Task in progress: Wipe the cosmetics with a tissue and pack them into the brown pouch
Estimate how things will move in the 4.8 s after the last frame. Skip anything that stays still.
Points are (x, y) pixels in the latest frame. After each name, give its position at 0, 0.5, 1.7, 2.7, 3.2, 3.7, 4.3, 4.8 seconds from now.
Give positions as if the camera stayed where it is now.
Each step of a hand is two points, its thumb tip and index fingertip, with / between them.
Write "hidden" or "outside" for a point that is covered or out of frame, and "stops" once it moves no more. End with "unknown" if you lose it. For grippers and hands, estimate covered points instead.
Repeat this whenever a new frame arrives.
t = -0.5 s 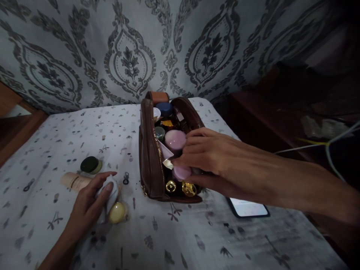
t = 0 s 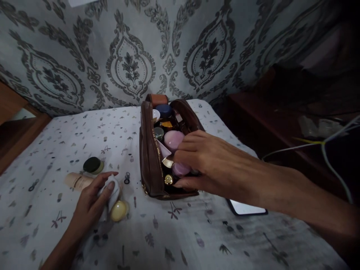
white tissue: (111, 195) (75, 189) (77, 171) (105, 202) (95, 217) (89, 238) (82, 259) (97, 243)
small jar with yellow lid: (119, 211) (119, 211) hidden (114, 218) (114, 214) (110, 232) (109, 229) (108, 241)
left hand: (114, 180)/(116, 173) (75, 171)/(84, 166) (79, 176)/(81, 168) (104, 202)/(121, 197) (95, 221)/(106, 207) (86, 242)/(97, 239) outside/(89, 257) (86, 254)/(100, 242)

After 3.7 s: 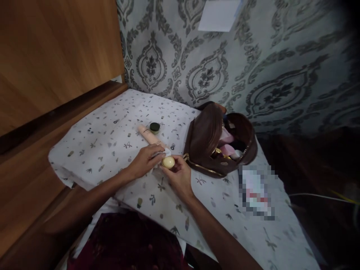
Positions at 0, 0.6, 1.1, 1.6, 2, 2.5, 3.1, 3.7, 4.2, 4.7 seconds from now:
white tissue: (164, 155) (158, 162) (169, 159) (162, 150) (169, 148) (165, 154) (171, 152) hidden hidden (214, 126)
small jar with yellow lid: (169, 162) (168, 161) (167, 166) (171, 156) (174, 154) (177, 151) (179, 152) (281, 138) (248, 127) (231, 136)
left hand: (165, 155)/(165, 159) (157, 165)/(160, 164) (165, 159)/(167, 161) (167, 145)/(167, 148) (169, 145)/(173, 144) (167, 149)/(169, 147) (165, 151)/(175, 152) (218, 136)/(231, 138) (217, 131)/(233, 132) (217, 129)/(230, 128)
right hand: (160, 165)/(167, 160) (161, 166)/(163, 154) (160, 168)/(161, 163) (166, 160)/(170, 151) (177, 154)/(175, 152) (177, 153)/(179, 150) (177, 156)/(178, 152) (270, 143)/(281, 135) (244, 136)/(247, 125) (230, 140)/(232, 140)

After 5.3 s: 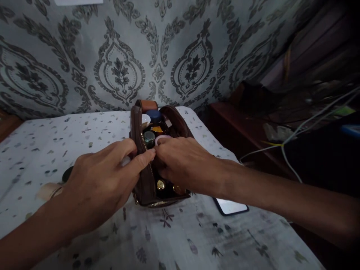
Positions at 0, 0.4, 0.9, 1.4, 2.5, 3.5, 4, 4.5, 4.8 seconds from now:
white tissue: (125, 161) (125, 161) (127, 158) (121, 163) hidden (132, 184) (134, 179) (153, 215) (131, 229)
left hand: (137, 166)/(153, 153) (134, 166)/(152, 150) (136, 165)/(153, 153) (132, 158)/(144, 147) (166, 213)/(162, 190) (131, 166)/(126, 139) (132, 159)/(134, 138) (155, 198)/(140, 177) (134, 251)/(137, 233)
right hand: (161, 161)/(160, 166) (166, 160)/(167, 168) (172, 173)/(174, 178) (161, 161)/(170, 174) (181, 185)/(169, 176) (184, 158)/(190, 127) (187, 152)/(184, 131) (187, 188)/(191, 155) (208, 207)/(212, 182)

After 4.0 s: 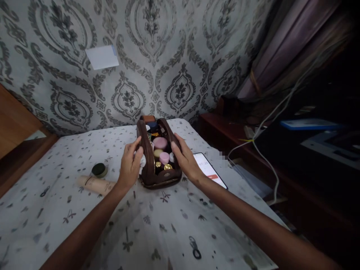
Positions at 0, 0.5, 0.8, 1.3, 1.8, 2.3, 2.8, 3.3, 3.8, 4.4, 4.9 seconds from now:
white tissue: (141, 161) (154, 183) (141, 193) (119, 211) (116, 199) (113, 188) (99, 198) (103, 199) (91, 204) (93, 206) (97, 209)
jar with dark green lid: (100, 170) (100, 170) (100, 170) (100, 170) (110, 180) (124, 192) (117, 194) (120, 190) (110, 200) (112, 191) (117, 189)
left hand: (140, 148)/(141, 138) (155, 174)/(145, 160) (143, 203)/(144, 194) (122, 202)/(119, 211) (107, 169)/(106, 164) (112, 184)/(115, 184) (92, 189)/(103, 185) (109, 205)/(109, 194) (87, 193)/(98, 202) (100, 212)/(106, 198) (103, 202)/(110, 203)
right hand: (171, 143)/(172, 133) (173, 164)/(178, 148) (192, 182)/(195, 167) (159, 204)/(154, 197) (112, 199)/(108, 189) (110, 201)/(113, 187) (96, 217)/(109, 191) (100, 213)/(114, 191) (98, 220)/(103, 198) (101, 214)/(109, 186) (102, 210)/(114, 188)

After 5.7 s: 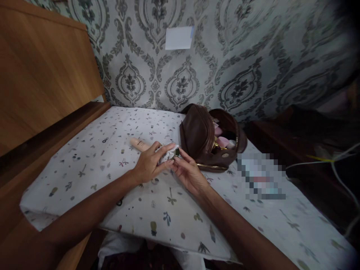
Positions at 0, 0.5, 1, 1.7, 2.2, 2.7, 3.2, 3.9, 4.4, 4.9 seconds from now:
white tissue: (169, 154) (167, 163) (166, 166) (171, 159) (157, 157) (162, 156) (168, 159) (163, 155) (168, 159) (164, 157)
jar with dark green lid: (176, 153) (176, 162) (179, 155) (176, 156) (172, 154) (175, 155) (174, 166) (172, 160) (172, 165) (173, 160)
left hand: (173, 160)/(175, 144) (173, 167)/(175, 155) (174, 173)/(175, 166) (169, 159)/(177, 152) (164, 151)/(161, 155) (165, 149)/(163, 152) (174, 162)/(173, 153) (166, 148)/(162, 156) (172, 159)/(172, 156) (172, 155)/(165, 159)
right hand: (174, 156)/(175, 149) (176, 151)/(168, 163) (185, 147)/(176, 161) (179, 151)/(174, 152) (173, 159)/(173, 145) (170, 159)/(174, 154) (165, 168)/(167, 159) (163, 166)/(168, 152) (165, 168)/(166, 162) (164, 166)/(169, 154)

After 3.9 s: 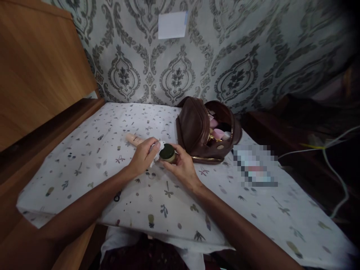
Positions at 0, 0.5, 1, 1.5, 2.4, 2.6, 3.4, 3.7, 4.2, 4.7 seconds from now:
white tissue: (158, 150) (164, 154) (160, 151) (157, 152) (154, 151) (156, 155) (156, 161) hidden hidden hidden
jar with dark green lid: (168, 154) (168, 160) (169, 154) (167, 154) (170, 153) (169, 154) (173, 152) (176, 150) (200, 167) (188, 173)
left hand: (161, 142)/(158, 151) (168, 153)/(167, 150) (167, 149)/(161, 153) (167, 156)/(162, 154) (159, 152)/(158, 155) (158, 147)/(154, 158) (161, 148)/(162, 151) (163, 153)/(165, 151) (187, 136)/(193, 135) (200, 93)/(199, 101)
right hand: (159, 161)/(164, 147) (161, 162)/(162, 156) (160, 161)/(165, 148) (161, 163)/(163, 147) (162, 162)/(168, 145) (162, 162)/(167, 147) (165, 158)/(171, 145) (169, 156)/(172, 143) (190, 177)/(195, 155) (184, 178)/(183, 162)

